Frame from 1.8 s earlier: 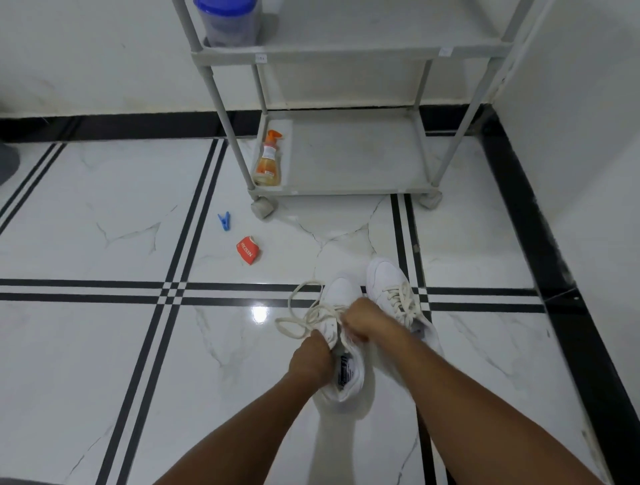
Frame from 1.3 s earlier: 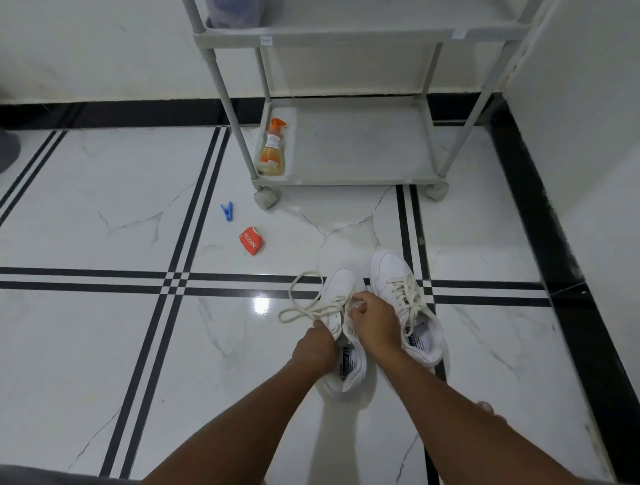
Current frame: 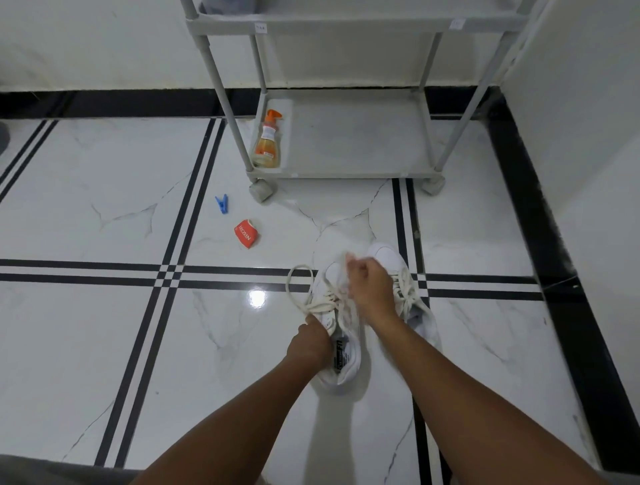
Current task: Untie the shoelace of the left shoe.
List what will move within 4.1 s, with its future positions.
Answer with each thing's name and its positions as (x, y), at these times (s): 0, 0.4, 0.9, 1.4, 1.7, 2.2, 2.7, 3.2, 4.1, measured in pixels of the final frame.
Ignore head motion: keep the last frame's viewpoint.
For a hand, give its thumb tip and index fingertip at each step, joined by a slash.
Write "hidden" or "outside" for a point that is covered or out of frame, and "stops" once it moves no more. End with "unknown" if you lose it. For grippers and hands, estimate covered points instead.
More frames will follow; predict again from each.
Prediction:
cream shoelace: (324, 295) (326, 299) (325, 298) (326, 296) (327, 297) (333, 292) (335, 293) (337, 294) (336, 301)
left hand: (331, 338)/(310, 323) (329, 339)/(311, 324) (329, 340)/(311, 326) (328, 338)/(313, 328) (331, 321)/(323, 310) (325, 299)/(325, 303) (317, 310)/(319, 305) (314, 330)/(318, 323) (330, 314)/(325, 298)
right hand: (343, 260)/(346, 275) (347, 274)/(347, 288) (356, 272)/(352, 280) (353, 263)/(355, 272) (328, 313)/(348, 318) (327, 312)/(346, 317) (331, 319)/(344, 322) (325, 327)/(345, 325) (325, 329)/(344, 326)

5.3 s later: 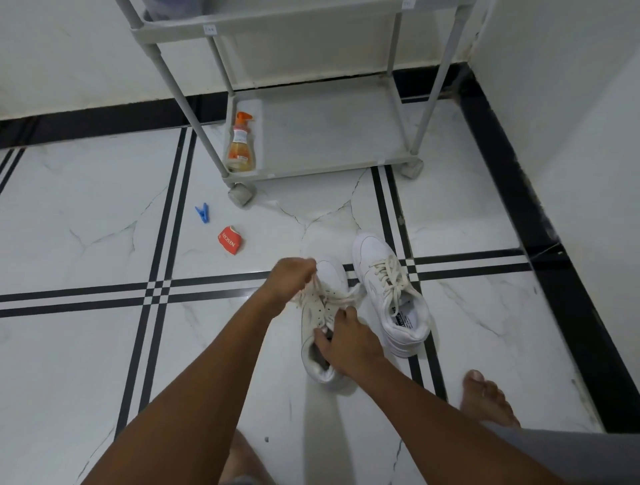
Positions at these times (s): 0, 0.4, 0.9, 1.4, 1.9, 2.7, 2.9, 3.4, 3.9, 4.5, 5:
cream shoelace: (322, 293) (319, 300) (313, 294) (304, 282) (300, 285) (292, 283) (296, 288) (299, 291) (300, 291) (314, 288) (311, 287)
left hand: (313, 268)/(311, 281) (311, 310)/(299, 319) (303, 274)/(300, 286) (279, 245)/(287, 253) (318, 303)/(310, 303) (331, 307)/(298, 290) (330, 309)/(291, 286) (332, 313)/(292, 289) stops
right hand: (317, 325)/(340, 316) (317, 326)/(340, 313) (316, 326)/(340, 315) (316, 326)/(340, 317) (334, 286)/(344, 295) (327, 294)/(332, 295) (324, 285)/(329, 296) (320, 281)/(325, 294) (329, 283)/(328, 290) (323, 247)/(324, 251) (324, 266)/(324, 270)

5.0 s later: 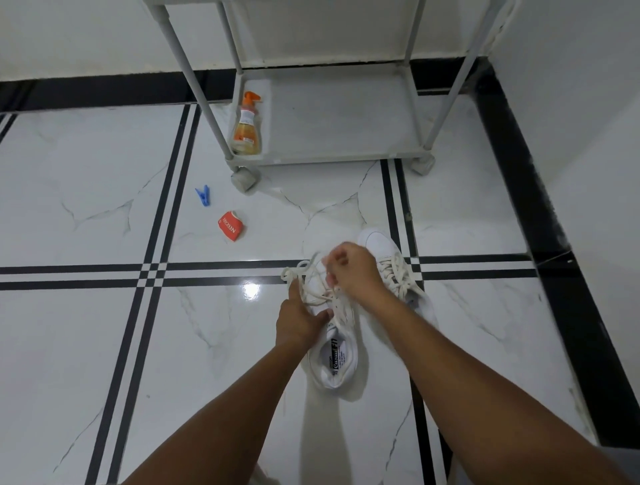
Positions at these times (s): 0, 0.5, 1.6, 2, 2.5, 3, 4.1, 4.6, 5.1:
cream shoelace: (314, 280) (309, 282) (319, 278) (322, 273) (318, 279) (313, 281) (325, 273) (318, 293) (318, 285)
left hand: (332, 309)/(296, 279) (333, 309)/(296, 278) (312, 289)/(308, 285) (321, 295)/(312, 299) (325, 234)/(319, 246) (297, 218)/(299, 236) (326, 216)/(328, 233) (335, 273)/(308, 269) (315, 233)/(315, 250)
right hand: (329, 259)/(329, 264) (333, 273)/(336, 279) (311, 312)/(344, 297) (309, 322)/(343, 299) (314, 314)/(347, 292) (313, 315)/(345, 294) stops

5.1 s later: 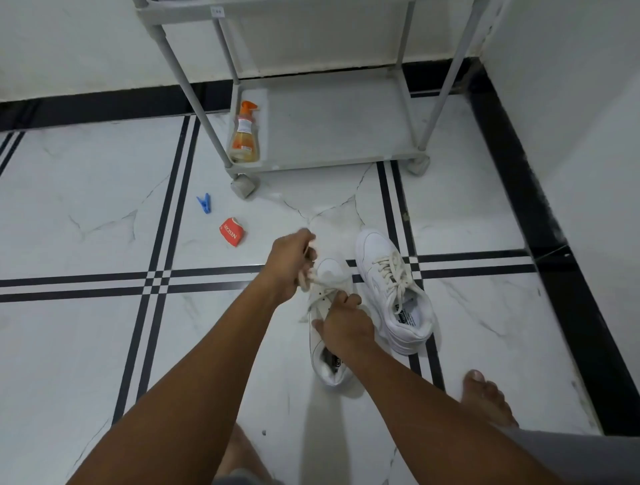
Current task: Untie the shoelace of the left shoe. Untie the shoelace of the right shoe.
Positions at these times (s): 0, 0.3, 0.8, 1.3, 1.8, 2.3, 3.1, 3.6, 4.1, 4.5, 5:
cream shoelace: (316, 286) (312, 320) (312, 255) (315, 302) (315, 302) (315, 292) (330, 262) (417, 238) (475, 253) (489, 277) (489, 277)
left hand: (312, 235)/(313, 252) (338, 295)/(325, 309) (306, 213)/(291, 230) (301, 262)/(307, 274) (315, 294)/(310, 301) (309, 305)/(305, 300) (307, 241)/(325, 252) (397, 190)/(423, 222) (502, 201)/(490, 231) (485, 199)/(457, 204) (390, 212)/(366, 215)
right hand: (315, 319)/(344, 298) (316, 316)/(343, 298) (313, 319)/(345, 297) (350, 286)/(349, 289) (341, 291)/(336, 290) (336, 291)/(340, 293) (353, 254)/(338, 254) (472, 227)/(446, 229) (549, 247)/(532, 252) (490, 244)/(517, 226) (386, 267)/(387, 261)

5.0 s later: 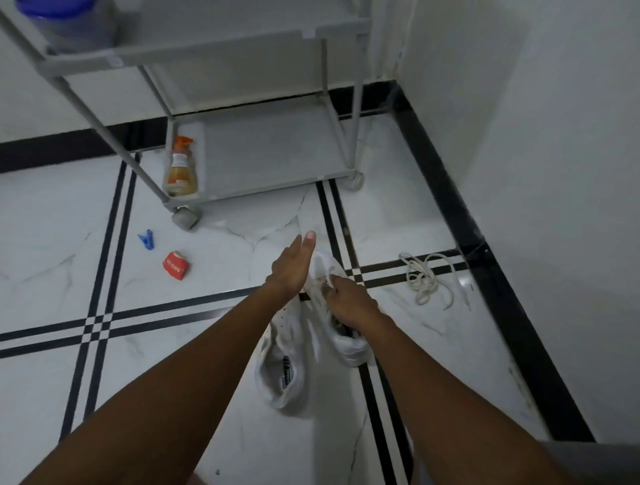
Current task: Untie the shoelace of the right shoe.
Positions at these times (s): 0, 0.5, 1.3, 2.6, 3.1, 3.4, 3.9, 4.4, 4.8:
white sneaker: (282, 350) (263, 350) (248, 329) (178, 334) stops
white sneaker: (337, 310) (308, 320) (304, 319) stops
cream shoelace: (320, 292) (320, 292) (320, 292) (287, 279) (298, 298) (291, 297) (308, 302) (303, 295) (308, 294)
left hand: (313, 231)/(303, 235) (290, 327)/(270, 297) (274, 319)/(258, 275) (304, 326)/(295, 320) (299, 312)/(295, 313) (278, 259)/(278, 276) (297, 335)/(292, 312) (288, 313)/(283, 293) (287, 316)/(281, 294)
right hand: (324, 283)/(329, 276) (295, 309)/(305, 288) (291, 306)/(300, 285) (290, 210)/(287, 213) (298, 302)/(313, 265) (320, 322)/(319, 310) (301, 318)/(303, 296) (303, 322)/(296, 306) (337, 288)/(332, 289)

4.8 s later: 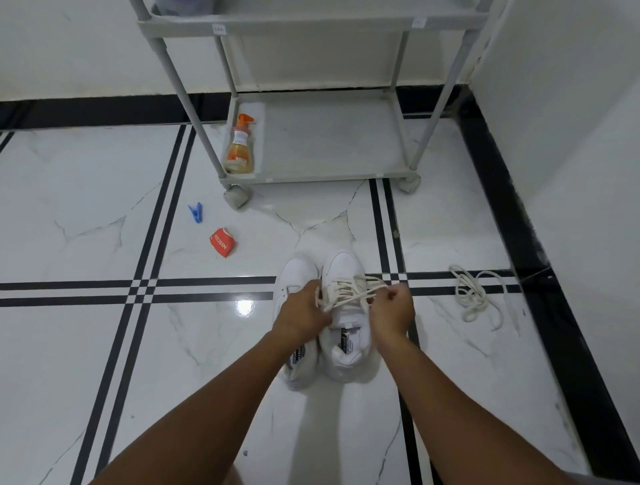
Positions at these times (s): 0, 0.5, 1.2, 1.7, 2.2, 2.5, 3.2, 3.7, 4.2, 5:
cream shoelace: (355, 292) (348, 288) (347, 297) (349, 297) (352, 299) (353, 297) (352, 304) (343, 301) (347, 296) (333, 296)
left hand: (334, 311)/(329, 288) (334, 310)/(319, 269) (323, 315)/(311, 275) (323, 311)/(319, 293) (337, 311)/(334, 309) (333, 300)/(333, 304) (337, 309)/(331, 310) (323, 294)/(320, 299) (338, 301)/(332, 306) (307, 266)/(325, 255)
right hand: (387, 291)/(381, 291) (347, 294)/(342, 301) (385, 285)/(380, 286) (356, 325)/(372, 309) (348, 328)/(354, 319) (353, 331)/(358, 323) (349, 328)/(354, 322) (353, 331)/(358, 323) stops

